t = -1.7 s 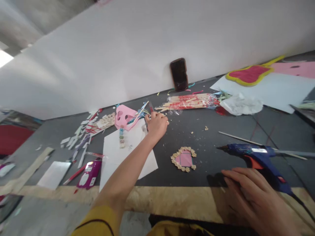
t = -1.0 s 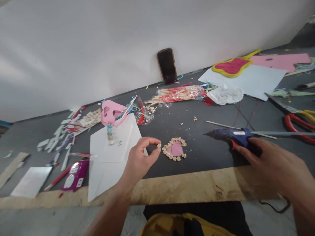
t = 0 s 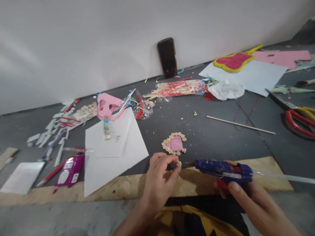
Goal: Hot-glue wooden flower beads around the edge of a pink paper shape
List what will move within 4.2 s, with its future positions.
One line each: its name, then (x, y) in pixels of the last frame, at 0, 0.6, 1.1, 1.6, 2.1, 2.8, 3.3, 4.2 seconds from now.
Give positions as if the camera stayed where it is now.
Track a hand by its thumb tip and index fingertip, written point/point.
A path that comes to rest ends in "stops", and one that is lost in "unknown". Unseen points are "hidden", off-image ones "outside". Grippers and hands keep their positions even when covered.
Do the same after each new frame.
blue hot glue gun: (227, 172) (227, 172) (227, 170) (239, 135) (242, 135) stops
wooden flower bead: (179, 164) (182, 163) (183, 162) (185, 158) (198, 160) (191, 147) (187, 143) (184, 143)
left hand: (175, 165)/(177, 160) (178, 164)/(181, 160) (179, 163)/(181, 160) (181, 159)/(183, 158) (199, 164)/(199, 159) (162, 159)/(162, 154) (163, 143)/(169, 136) (163, 140)/(175, 133)
right hand: (230, 181)/(219, 176) (227, 183)/(219, 173) (227, 182)/(218, 171) (235, 136)/(257, 149) (216, 162)/(213, 161) (193, 149)/(195, 149) (188, 146)/(189, 143) (187, 144)/(187, 143)

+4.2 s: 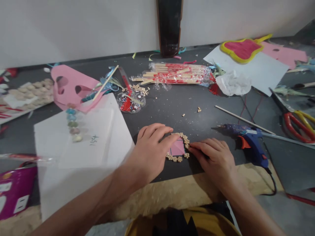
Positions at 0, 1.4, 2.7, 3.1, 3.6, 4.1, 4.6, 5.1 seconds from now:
left hand: (163, 145)/(179, 136) (140, 142)/(155, 133) (154, 162)/(157, 150) (149, 167)/(157, 147) (150, 167)/(159, 149) (163, 161)/(159, 151) (162, 162)/(161, 153) (163, 162)/(161, 154)
right hand: (191, 148)/(190, 146) (204, 148)/(196, 144) (208, 147)/(196, 138) (212, 148)/(198, 142) (202, 143)/(195, 136) (195, 141)/(187, 135) (193, 142)/(186, 135) (195, 141)/(189, 134)

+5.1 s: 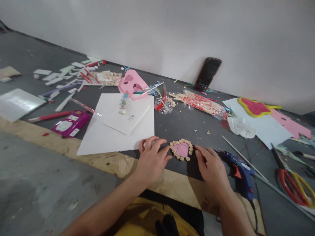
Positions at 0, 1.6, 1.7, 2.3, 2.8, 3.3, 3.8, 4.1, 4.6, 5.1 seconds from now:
wooden flower bead: hidden hidden hidden hidden hidden hidden (167, 120) (174, 136) (185, 154) (195, 171)
red craft knife: (165, 92) hidden hidden (153, 103) (155, 100) stops
left hand: (169, 154)/(170, 149) (167, 94)/(171, 97) (167, 95)/(167, 94) (169, 93)/(168, 88) (161, 89)/(162, 92) (186, 107)/(188, 108) (165, 118)/(166, 114) (172, 137)/(174, 132) (184, 165)/(187, 165) (188, 169)/(193, 165)

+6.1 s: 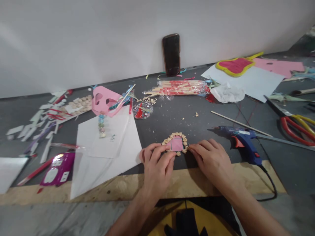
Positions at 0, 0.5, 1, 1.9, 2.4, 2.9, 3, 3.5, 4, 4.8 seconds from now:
blue hot glue gun: (241, 138) (241, 138) (241, 138) (241, 138) (241, 138) (243, 137) (252, 135) (273, 144) (262, 141) (252, 152)
wooden flower bead: (188, 147) (187, 148) (186, 148) (213, 106) stops
left hand: (170, 155)/(176, 154) (169, 155)/(175, 154) (170, 155)/(176, 155) (182, 117)/(187, 117) (183, 117)/(184, 121) (170, 116)/(174, 118) (171, 117)/(175, 119) (180, 120)/(182, 119) (190, 111)/(193, 112) (191, 130)/(189, 129)
right hand: (192, 148)/(189, 148) (192, 148)/(189, 148) (192, 148)/(188, 149) (230, 104)/(224, 101) (248, 150)/(254, 146) (243, 144)/(248, 142) (251, 143)/(251, 140) (268, 148)/(255, 145) (258, 146)/(246, 144) (251, 156)/(238, 151)

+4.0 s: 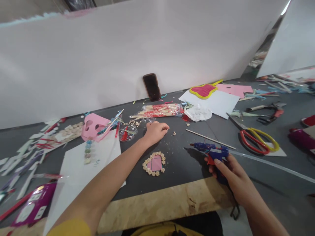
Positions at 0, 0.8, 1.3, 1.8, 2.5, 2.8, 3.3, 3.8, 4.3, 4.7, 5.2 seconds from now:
blue hot glue gun: (215, 153) (205, 164) (203, 164) (210, 150) stops
left hand: (166, 131)/(170, 130) (161, 149)/(161, 148) (156, 172)/(157, 174) (151, 183)/(155, 184) (148, 182)/(150, 183) (147, 182)/(150, 183) (147, 181)/(149, 183) (147, 181)/(150, 182) (153, 175)/(155, 174) (153, 173)/(156, 174) (138, 176)/(141, 178)
right hand: (213, 158)/(210, 157) (203, 168)/(200, 164) (200, 170)/(199, 166) (206, 151)/(220, 159) (163, 171)/(161, 166) (163, 170)/(161, 167) (163, 170)/(161, 166) (164, 171)/(162, 166) (167, 173)/(163, 169) (170, 174)/(166, 171) (182, 146)/(180, 144)

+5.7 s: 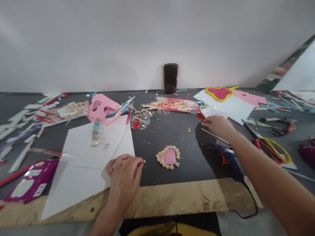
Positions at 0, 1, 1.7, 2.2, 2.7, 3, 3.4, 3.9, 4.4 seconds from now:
wooden flower bead: (203, 123) (175, 167) stops
left hand: (140, 164)/(144, 162) (168, 168)/(171, 163) (170, 167)/(173, 163) (170, 167)/(173, 164) (173, 169)/(174, 163) (176, 169)/(175, 163) (175, 168)/(174, 165) stops
right hand: (203, 122)/(205, 119) (177, 170)/(178, 170) (179, 172)/(180, 171) (178, 170)/(177, 168) (182, 171)/(181, 167) (193, 172)/(190, 168) (195, 174)/(191, 169) (197, 174)/(192, 170) (198, 175)/(193, 171)

